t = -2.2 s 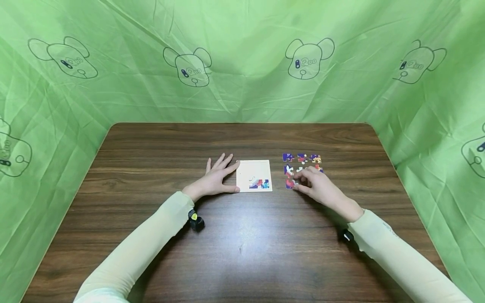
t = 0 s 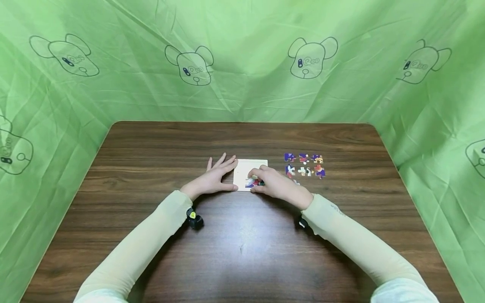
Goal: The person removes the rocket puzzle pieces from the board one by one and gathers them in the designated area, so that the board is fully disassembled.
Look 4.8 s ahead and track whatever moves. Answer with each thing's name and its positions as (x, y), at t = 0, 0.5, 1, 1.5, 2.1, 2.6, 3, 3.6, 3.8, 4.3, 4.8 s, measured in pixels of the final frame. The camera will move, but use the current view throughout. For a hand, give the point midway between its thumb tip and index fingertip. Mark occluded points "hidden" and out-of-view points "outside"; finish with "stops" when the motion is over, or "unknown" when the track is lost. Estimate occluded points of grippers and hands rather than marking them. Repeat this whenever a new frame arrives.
right hand: (249, 185) (249, 185) (249, 184) (250, 186) (250, 185) (251, 186) (250, 185) (249, 184) (249, 184) (250, 183) (259, 186)

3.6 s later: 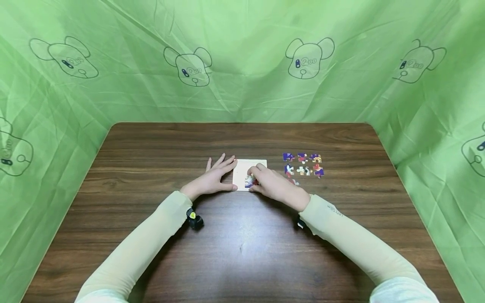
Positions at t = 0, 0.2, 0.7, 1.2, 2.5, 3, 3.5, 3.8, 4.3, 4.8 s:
white and purple puzzle piece: (249, 182) (249, 182) (250, 181) (258, 182) (303, 184) stops
right hand: (248, 183) (248, 184) (250, 183) (259, 185) (306, 185) (308, 186) (309, 185) (310, 184) (309, 184) (296, 183)

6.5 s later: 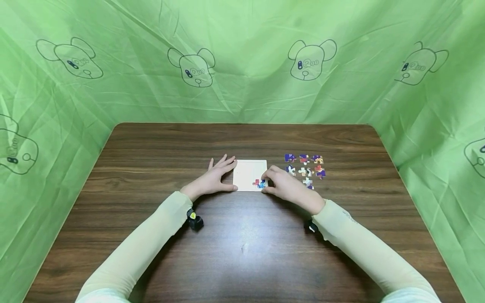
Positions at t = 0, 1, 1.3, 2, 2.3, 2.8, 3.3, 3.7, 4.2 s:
red and blue puzzle piece: (259, 183) (259, 183) (259, 183) (263, 185) (273, 182) (293, 182) (313, 182) (323, 184) hidden
right hand: (261, 186) (262, 185) (261, 185) (266, 185) (275, 184) (296, 184) (318, 184) (327, 186) unknown

